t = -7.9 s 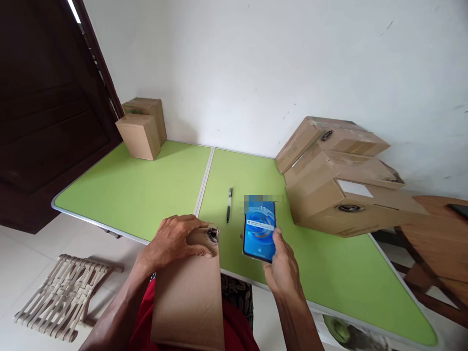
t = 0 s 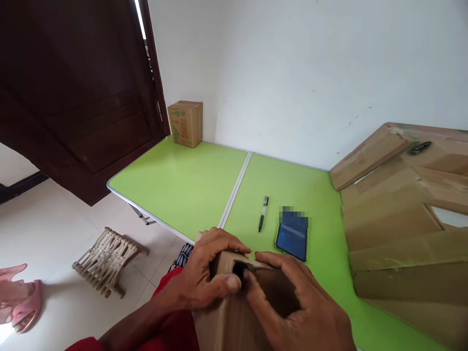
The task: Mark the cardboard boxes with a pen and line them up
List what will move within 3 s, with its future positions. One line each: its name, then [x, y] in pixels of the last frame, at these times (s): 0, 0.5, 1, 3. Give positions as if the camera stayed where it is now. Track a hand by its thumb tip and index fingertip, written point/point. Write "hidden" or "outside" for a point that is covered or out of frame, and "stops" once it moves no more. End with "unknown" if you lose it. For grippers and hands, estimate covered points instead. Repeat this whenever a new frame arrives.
black and clear pen: [263, 214] [263, 214] [263, 214] [365, 228]
plain cardboard box: [238, 307] [230, 307] [251, 298] hidden
left hand: [246, 282]/[254, 256] [225, 271]/[240, 269] [232, 286]/[250, 276] unknown
right hand: [251, 270]/[255, 258] [235, 275]/[239, 269] [267, 237]/[266, 244] [309, 211]/[303, 216]

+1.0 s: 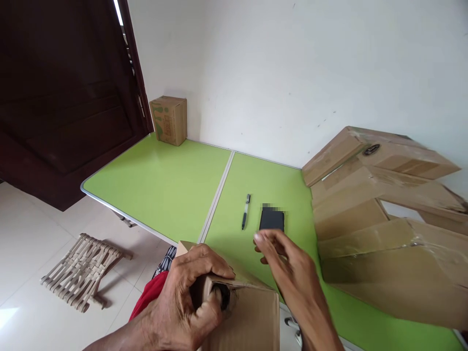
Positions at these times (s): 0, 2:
black and clear pen: [246, 212] [340, 230]
right hand: [251, 238]/[249, 244] [290, 214]/[284, 217]

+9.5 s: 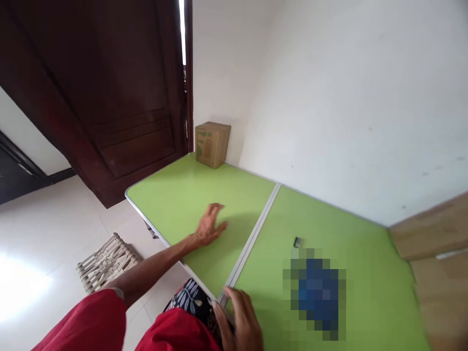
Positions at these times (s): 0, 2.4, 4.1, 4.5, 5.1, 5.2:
coconut-print cardboard box: [212, 144] outside hidden [237, 315] [210, 346] [212, 347]
left hand: [228, 224]/[227, 210] [239, 339]/[240, 252] unknown

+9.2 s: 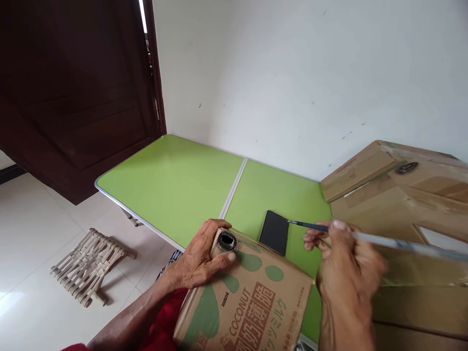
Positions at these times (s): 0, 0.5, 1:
black and clear pen: [373, 239] [250, 212] [243, 212]
coconut-print cardboard box: [245, 297] [240, 292] [235, 292]
left hand: [235, 259]/[234, 228] [227, 247]/[228, 228] [223, 245]/[224, 226]
right hand: [329, 225]/[318, 230] [239, 217]/[251, 227] [263, 224]/[278, 232]

